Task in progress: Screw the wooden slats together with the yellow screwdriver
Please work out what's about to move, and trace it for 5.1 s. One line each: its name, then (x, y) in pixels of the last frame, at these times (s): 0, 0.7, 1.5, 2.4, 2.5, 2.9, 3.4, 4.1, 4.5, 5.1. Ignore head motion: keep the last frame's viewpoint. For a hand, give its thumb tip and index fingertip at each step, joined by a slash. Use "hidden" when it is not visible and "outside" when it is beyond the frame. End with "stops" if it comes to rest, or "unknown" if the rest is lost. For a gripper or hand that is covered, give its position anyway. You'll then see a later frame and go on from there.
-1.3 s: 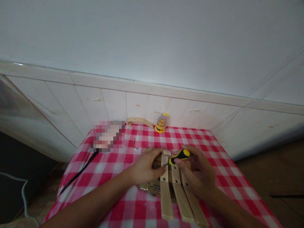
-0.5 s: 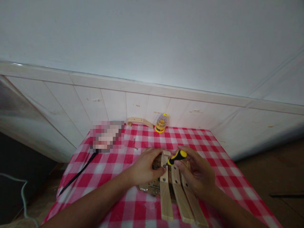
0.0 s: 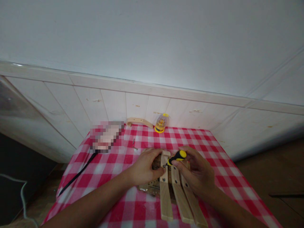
yellow and black screwdriver: (177, 157) (179, 159) (176, 171) (178, 169) (178, 169) (181, 158) (179, 158) (178, 159) (177, 159) (180, 159)
right hand: (175, 159)/(178, 149) (176, 159)/(182, 151) (176, 172)/(176, 159) (172, 168)/(180, 162) (172, 168)/(180, 161) (178, 158)/(181, 147) (177, 159)/(178, 145) (178, 162)/(178, 147) (174, 160)/(177, 153) (175, 160)/(180, 152)

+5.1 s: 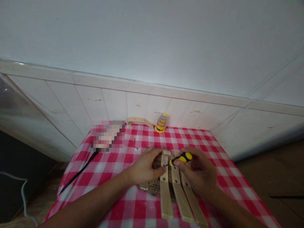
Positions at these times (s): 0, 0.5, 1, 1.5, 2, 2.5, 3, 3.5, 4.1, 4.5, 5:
yellow and black screwdriver: (181, 158) (181, 169) (177, 171) (177, 170) (177, 169) (180, 156) (179, 157) (178, 158) (177, 158) (177, 158) (179, 165)
right hand: (176, 159)/(180, 151) (177, 169)/(178, 159) (177, 173)/(175, 156) (172, 173)/(174, 162) (170, 172)/(175, 162) (177, 157)/(180, 146) (177, 159)/(177, 146) (178, 161)/(176, 144) (174, 161)/(176, 149) (174, 161)/(176, 149) (175, 166)/(180, 154)

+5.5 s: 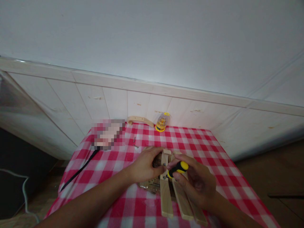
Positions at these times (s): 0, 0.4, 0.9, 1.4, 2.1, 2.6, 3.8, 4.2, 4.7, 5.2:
yellow and black screwdriver: (177, 168) (176, 168) (177, 165) (181, 157) (179, 158) (177, 157) (178, 156) (179, 165) (176, 169) (177, 166)
right hand: (176, 172)/(176, 156) (174, 172)/(176, 157) (172, 170)/(177, 154) (177, 160)/(183, 148) (178, 161)/(177, 145) (177, 160)/(177, 145) (179, 161)/(180, 147) (179, 168)/(181, 154) (177, 172)/(175, 158) (174, 170)/(176, 155)

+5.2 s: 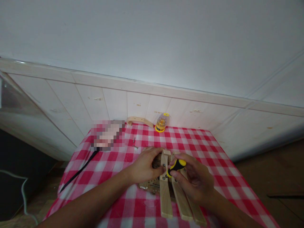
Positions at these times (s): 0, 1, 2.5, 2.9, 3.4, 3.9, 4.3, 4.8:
yellow and black screwdriver: (176, 166) (180, 156) (176, 158) (175, 159) (175, 158) (176, 158) (177, 166) (175, 170)
right hand: (173, 171)/(176, 156) (178, 158)/(181, 145) (174, 160)/(175, 149) (175, 161)/(173, 148) unknown

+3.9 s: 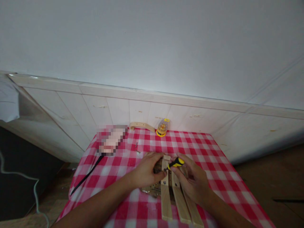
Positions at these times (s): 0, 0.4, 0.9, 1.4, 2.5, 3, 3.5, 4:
yellow and black screwdriver: (176, 163) (176, 172) (175, 176) (174, 173) (180, 162) (175, 165) (175, 163) (175, 162)
right hand: (175, 165)/(175, 154) (176, 175)/(176, 161) (176, 178)/(171, 168) (172, 175)/(172, 163) (177, 165)/(179, 151) (176, 167)/(174, 155) (175, 164)/(175, 155) (175, 164)/(176, 153)

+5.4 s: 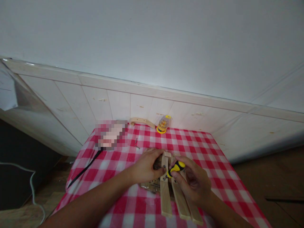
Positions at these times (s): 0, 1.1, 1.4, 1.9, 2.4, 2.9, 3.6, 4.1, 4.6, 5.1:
yellow and black screwdriver: (176, 168) (180, 159) (178, 160) (177, 159) (177, 159) (177, 159) (177, 170) (176, 170) (177, 169) (179, 164)
right hand: (175, 170)/(175, 157) (178, 160)/(181, 149) (179, 162)/(179, 149) (177, 161)/(178, 151) (176, 160)/(178, 151) (176, 160)/(179, 151) (177, 172)/(177, 160) (176, 171)/(176, 160) (174, 168)/(177, 160) (177, 164)/(180, 154)

